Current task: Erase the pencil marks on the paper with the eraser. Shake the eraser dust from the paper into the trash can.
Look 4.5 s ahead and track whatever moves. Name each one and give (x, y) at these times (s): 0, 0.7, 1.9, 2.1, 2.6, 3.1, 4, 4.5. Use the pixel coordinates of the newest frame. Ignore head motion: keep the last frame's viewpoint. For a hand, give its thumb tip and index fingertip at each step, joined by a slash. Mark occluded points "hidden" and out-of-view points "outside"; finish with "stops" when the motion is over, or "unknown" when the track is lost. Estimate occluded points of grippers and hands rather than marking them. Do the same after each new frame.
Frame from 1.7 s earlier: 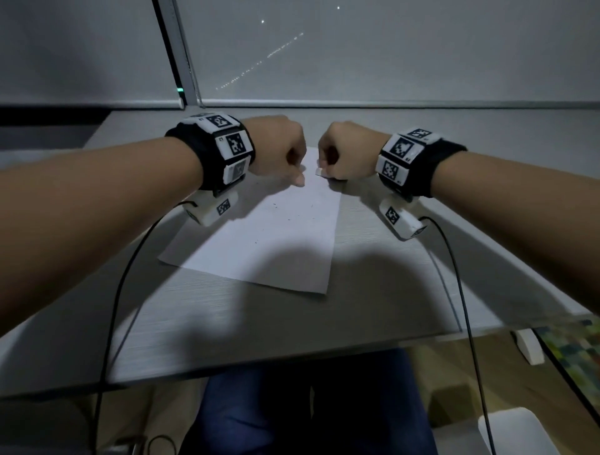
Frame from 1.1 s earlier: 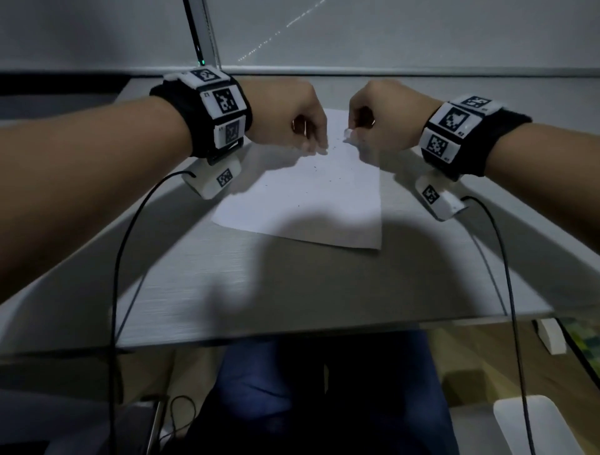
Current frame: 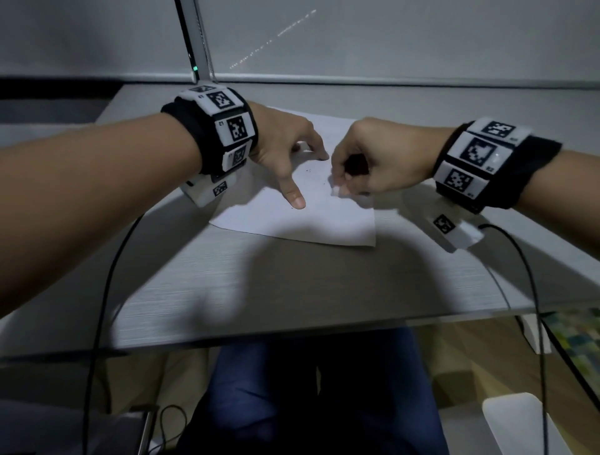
white sheet of paper: (302, 180) (301, 188) (309, 179) (307, 179) (301, 179) (316, 139) outside outside
small eraser: (336, 190) (442, 140) hidden hidden hidden hidden (458, 176) (458, 176)
left hand: (314, 212)/(325, 160) (253, 210)/(322, 185) unknown
right hand: (342, 184)/(342, 184) (431, 137)/(436, 133) (396, 170)/(408, 165) unknown

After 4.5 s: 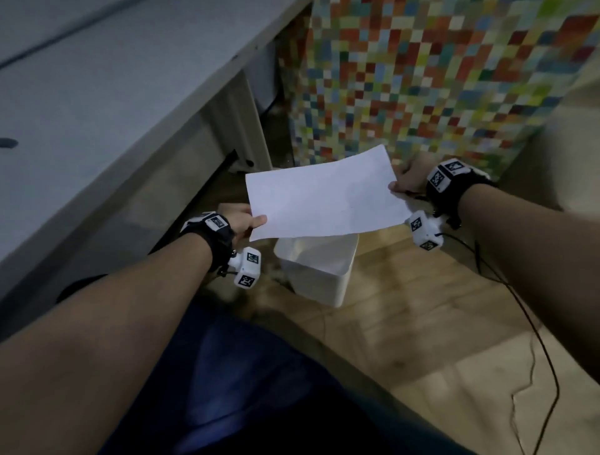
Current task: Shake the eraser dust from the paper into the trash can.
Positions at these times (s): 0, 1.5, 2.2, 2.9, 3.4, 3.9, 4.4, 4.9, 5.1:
white sheet of paper: (326, 198) (276, 242) (275, 240) (263, 240) (271, 247) (265, 240) stops
left hand: (262, 225)/(262, 221) (250, 254)/(239, 255) (242, 259)/(240, 258) (226, 260)/(225, 260) (242, 261)/(231, 260) (233, 254)/(226, 256) (232, 254)/(226, 254) (233, 259)/(227, 261) (231, 257)/(225, 260)
right hand: (391, 183)/(408, 186) (255, 245)/(255, 250) (263, 241)/(256, 258) (300, 247)/(302, 265) (272, 256)/(270, 253) (262, 248)/(259, 255) (239, 248)/(238, 256) (254, 243)/(255, 240) (262, 250)/(255, 247)

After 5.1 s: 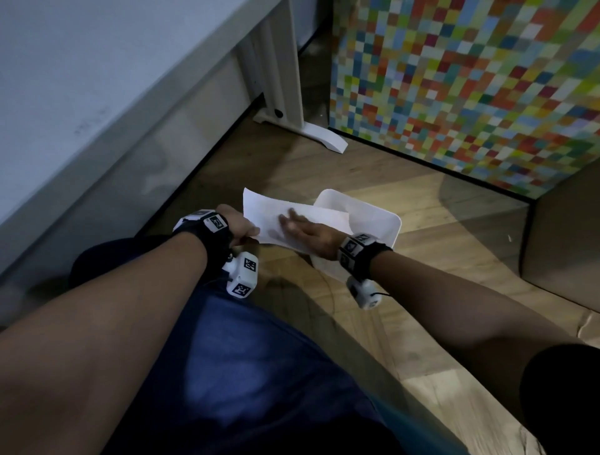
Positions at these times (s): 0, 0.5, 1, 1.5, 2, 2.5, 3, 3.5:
white sheet of paper: (295, 220) (294, 217) (288, 214) (294, 225) (334, 181) outside outside outside
left hand: (255, 232)/(249, 234) (251, 232)/(245, 230) (237, 231)/(233, 227) (240, 231)/(235, 227) (268, 188)/(268, 180) outside outside outside
right hand: (291, 229)/(283, 222) (285, 234)/(275, 232) (340, 223)/(352, 229) (352, 231)/(361, 237) (393, 177)/(408, 187) outside outside outside

